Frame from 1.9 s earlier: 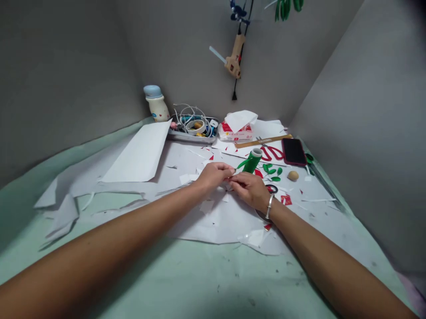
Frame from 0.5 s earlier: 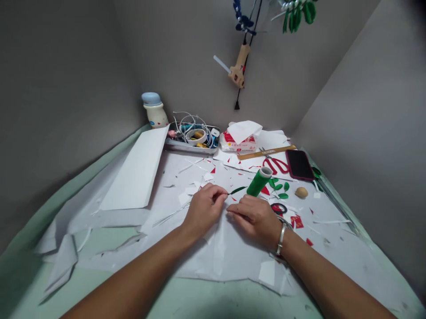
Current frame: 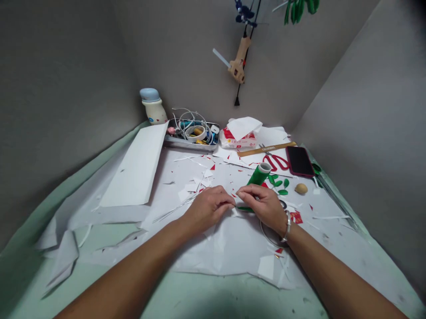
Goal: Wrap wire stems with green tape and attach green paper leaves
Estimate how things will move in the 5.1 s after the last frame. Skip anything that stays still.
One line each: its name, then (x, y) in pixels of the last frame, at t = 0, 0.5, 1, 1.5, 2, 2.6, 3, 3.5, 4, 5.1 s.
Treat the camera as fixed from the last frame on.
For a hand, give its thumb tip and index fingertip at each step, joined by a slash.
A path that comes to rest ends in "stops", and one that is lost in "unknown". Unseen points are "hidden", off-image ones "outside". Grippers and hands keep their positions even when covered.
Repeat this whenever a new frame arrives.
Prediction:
green leaf on a thin wire stem: (242, 209) (244, 200) (237, 201) (238, 187) (247, 206) (244, 212) (236, 187) (244, 193) (246, 210) (241, 187)
left hand: (231, 205)/(236, 208) (232, 200)/(235, 203) (227, 200)/(232, 202) (227, 191)/(228, 193) (233, 202)/(237, 205) (232, 206)/(236, 210) (224, 191)/(226, 192) (232, 196)/(234, 197) (232, 206)/(237, 208) (229, 192)/(231, 193)
right hand: (240, 194)/(237, 197) (240, 194)/(237, 198) (239, 199)/(234, 201) (236, 203)/(231, 206) (243, 190)/(240, 193) (243, 192)/(240, 196) (235, 205)/(231, 207) (240, 196)/(236, 199) (243, 192)/(240, 196) (238, 199)/(234, 202)

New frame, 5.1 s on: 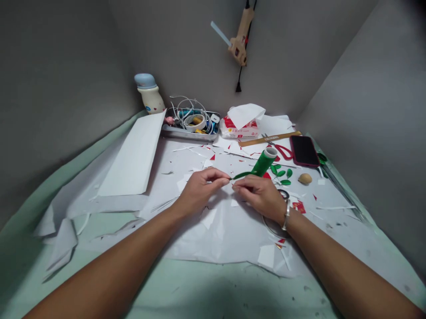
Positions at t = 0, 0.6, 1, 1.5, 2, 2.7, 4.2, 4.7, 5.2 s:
green leaf on a thin wire stem: (240, 175) (245, 185) (234, 193) (235, 174) (230, 169) (233, 174) (236, 176) (240, 196) (248, 204)
left hand: (227, 180)/(229, 181) (231, 186)/(234, 188) (227, 192)/(232, 195) (224, 179)/(226, 179) (217, 176)/(222, 176) (220, 178)/(225, 178) (224, 182)/(229, 181) (231, 194)/(237, 195) (233, 200)/(237, 204)
right hand: (237, 188)/(233, 191) (241, 181)/(239, 185) (236, 191)/(232, 192) (230, 197)/(226, 198) (216, 188)/(210, 192) (231, 198)/(226, 201) (236, 190)/(232, 191) (240, 183)/(235, 186) (239, 184)/(239, 189)

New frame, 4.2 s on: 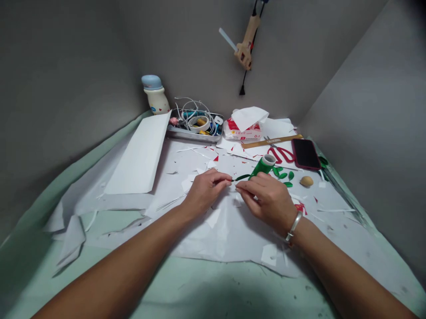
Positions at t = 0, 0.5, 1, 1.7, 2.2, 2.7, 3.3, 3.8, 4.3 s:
green leaf on a thin wire stem: (241, 177) (245, 196) (253, 204) (247, 200) (252, 200) (238, 189) (240, 179) (248, 180) (249, 202)
left hand: (229, 183)/(234, 181) (235, 194)/(242, 196) (238, 200)/(242, 204) (233, 196)/(239, 198) (239, 197)/(243, 199) (229, 189)/(235, 191) (226, 182)/(229, 183) (235, 184)/(236, 185) (235, 198)/(242, 200)
right hand: (241, 190)/(237, 192) (245, 184)/(240, 187) (244, 185)/(243, 190) (245, 186)/(242, 189) (247, 182)/(245, 186) (242, 191)/(237, 192) (237, 198)/(233, 198) (244, 188)/(239, 190) (249, 181)/(245, 186)

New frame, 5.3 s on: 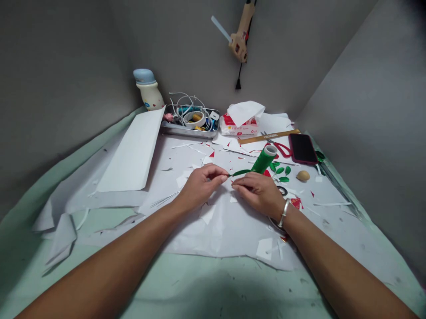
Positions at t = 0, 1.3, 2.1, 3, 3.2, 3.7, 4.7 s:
green leaf on a thin wire stem: (240, 173) (246, 192) (245, 182) (246, 189) (237, 171) (245, 191) (238, 172)
left hand: (226, 177)/(228, 178) (231, 188)/(236, 190) (230, 183)/(233, 185) (232, 187)/(236, 190) (225, 177)/(227, 177) (230, 187)/(236, 189) (224, 177)/(227, 177)
right hand: (237, 187)/(232, 188) (244, 176)/(240, 179) (241, 180)/(237, 184) (242, 179)/(239, 182) (233, 191)/(230, 193) (243, 178)/(239, 181) (233, 192)/(230, 194)

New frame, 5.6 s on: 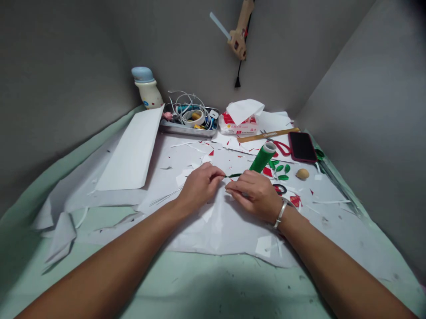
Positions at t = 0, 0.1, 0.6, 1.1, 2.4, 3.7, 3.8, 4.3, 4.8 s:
green leaf on a thin wire stem: (234, 175) (231, 183) (235, 165) (245, 190) (238, 188) (235, 172) (233, 178) (239, 168) (246, 193)
left hand: (221, 178)/(225, 179) (223, 184)/(228, 185) (222, 172)/(224, 172) (230, 185)/(236, 187) (224, 185)/(231, 186) (222, 176)/(226, 175) (222, 180)/(228, 180) (225, 174)/(227, 174) (230, 188)/(236, 190)
right hand: (230, 191)/(227, 192) (234, 186)/(229, 186) (232, 187)/(228, 189) (241, 175)/(238, 178) (238, 178)/(235, 181) (229, 192)/(226, 193) (232, 188)/(229, 188) (234, 188)/(230, 191) (244, 173)/(241, 176)

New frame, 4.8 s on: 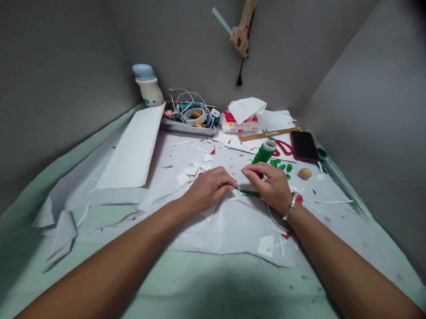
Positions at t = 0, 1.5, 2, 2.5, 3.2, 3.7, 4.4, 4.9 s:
green leaf on a thin wire stem: (248, 192) (247, 191) (232, 182) (238, 166) (239, 167) (249, 190) stops
left hand: (232, 187)/(238, 189) (232, 186)/(238, 189) (224, 181)/(229, 183) (225, 172)/(227, 173) (225, 172)/(228, 172) (234, 186)/(239, 188) (232, 186)/(237, 188) (236, 187)/(240, 189)
right hand: (246, 172)/(243, 175) (246, 172)/(242, 175) (235, 186)/(231, 186) (234, 189)/(231, 191) (234, 189)/(229, 192) (244, 175)/(241, 178) (243, 175)/(240, 178) (242, 178)/(238, 181)

